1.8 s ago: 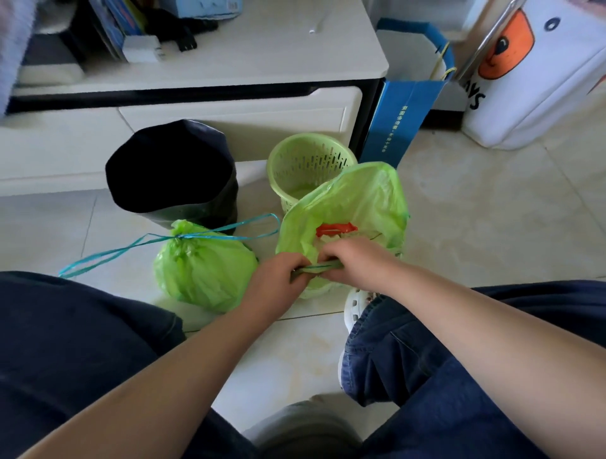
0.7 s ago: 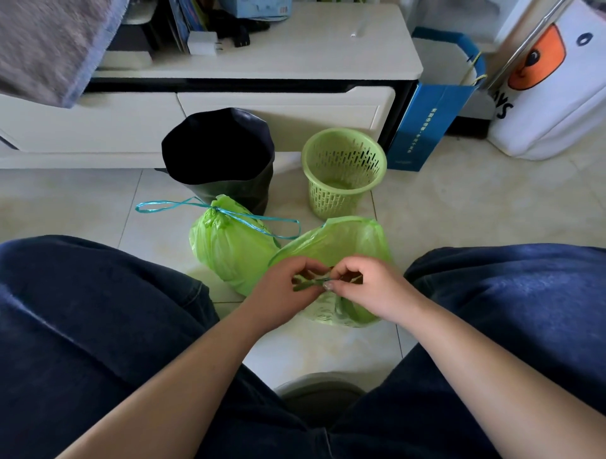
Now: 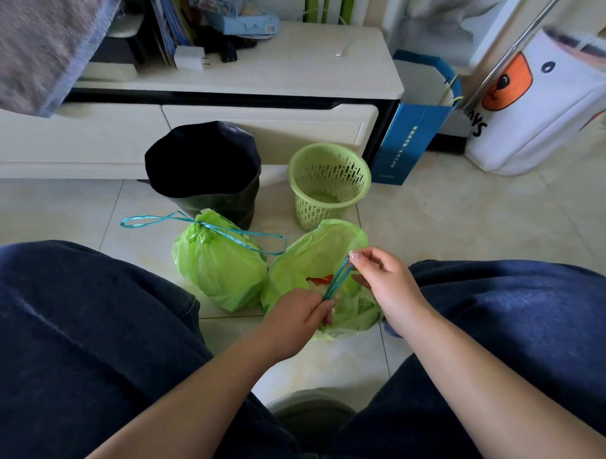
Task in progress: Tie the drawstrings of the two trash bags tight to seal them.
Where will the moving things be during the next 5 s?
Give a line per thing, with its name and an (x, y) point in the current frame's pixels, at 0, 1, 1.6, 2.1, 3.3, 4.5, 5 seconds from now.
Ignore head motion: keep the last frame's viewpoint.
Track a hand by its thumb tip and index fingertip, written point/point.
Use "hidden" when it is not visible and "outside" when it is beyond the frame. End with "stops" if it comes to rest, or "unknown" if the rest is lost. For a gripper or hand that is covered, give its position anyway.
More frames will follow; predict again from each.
green drawstring trash bag: (320, 274) (327, 309) (325, 310) (332, 318) (320, 330) (328, 306) (319, 304)
left hand: (333, 299)/(330, 322) (317, 315)/(311, 334) (315, 317)/(307, 331) (318, 295)/(320, 287) (333, 285)/(341, 280) (296, 270)/(308, 272) (304, 265)/(316, 264)
right hand: (348, 251)/(345, 261) (376, 245)/(374, 253) (372, 246)/(374, 256) (350, 290)/(355, 294) (327, 268)/(324, 270) (350, 239)/(355, 238) (318, 328)/(329, 355)

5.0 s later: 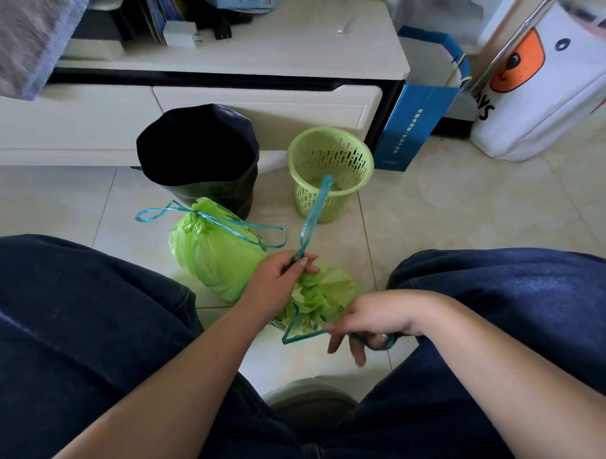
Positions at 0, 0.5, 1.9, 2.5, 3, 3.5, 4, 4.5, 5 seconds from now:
green drawstring trash bag: (320, 298) (338, 301) (336, 304) (326, 311) (324, 317) (330, 307) (326, 305) (319, 307) (317, 313)
left hand: (304, 258)/(317, 256) (313, 263)/(328, 249) (308, 262)/(319, 283) (304, 273)/(291, 272) (298, 288)/(312, 270) (300, 286)/(301, 265) (296, 270)/(286, 283) (251, 291)/(251, 319) (238, 257)/(247, 269)
right hand: (319, 323)/(330, 350) (359, 224)/(354, 252) (306, 249)/(302, 255) (315, 282)/(311, 281) (304, 287)/(293, 267) (333, 238)/(327, 243) (376, 241)/(364, 233) (406, 253)/(393, 238) (365, 239)/(360, 245)

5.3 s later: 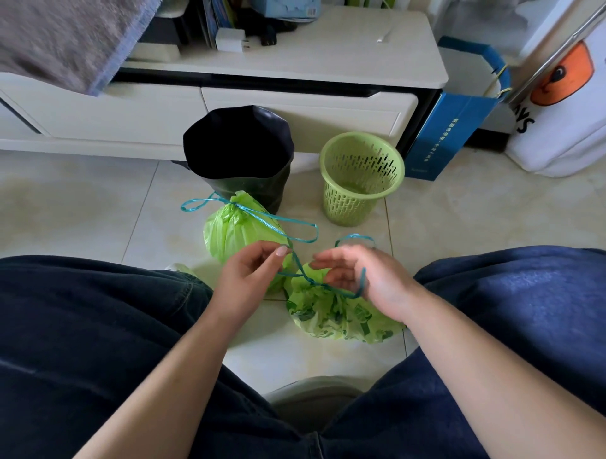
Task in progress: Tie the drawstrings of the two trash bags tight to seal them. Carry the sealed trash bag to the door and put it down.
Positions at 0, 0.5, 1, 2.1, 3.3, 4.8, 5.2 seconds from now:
green drawstring trash bag: (337, 310) (328, 301) (336, 286) (319, 282) (371, 186) hidden hidden
green drawstring trash bag: (242, 230) (242, 230) (252, 239) (245, 236) (291, 160) hidden hidden
left hand: (283, 249)/(292, 252) (279, 238)/(285, 233) (283, 221)/(283, 221) (210, 177)/(209, 186) (330, 167)/(340, 172) unknown
right hand: (338, 251)/(314, 263) (301, 229)/(300, 204) (333, 216)/(332, 198) (341, 220)/(329, 215) (398, 172)/(403, 170) unknown

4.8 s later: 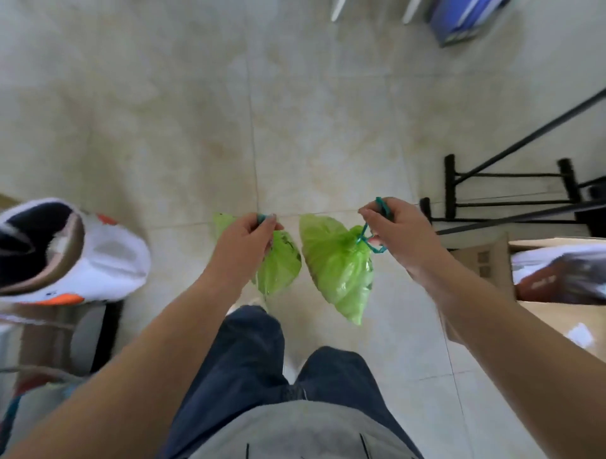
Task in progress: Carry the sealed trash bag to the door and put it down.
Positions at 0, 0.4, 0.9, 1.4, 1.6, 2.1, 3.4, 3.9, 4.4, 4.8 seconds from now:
green drawstring trash bag: (339, 265) (425, 127) outside outside outside outside outside outside outside outside
green drawstring trash bag: (273, 263) (356, 106) outside outside outside outside outside outside outside outside
left hand: (272, 215)/(281, 232) (379, 49)/(381, 61) outside outside outside outside outside outside outside outside
right hand: (361, 209)/(363, 217) (472, 63)/(473, 66) outside outside outside outside outside outside outside outside

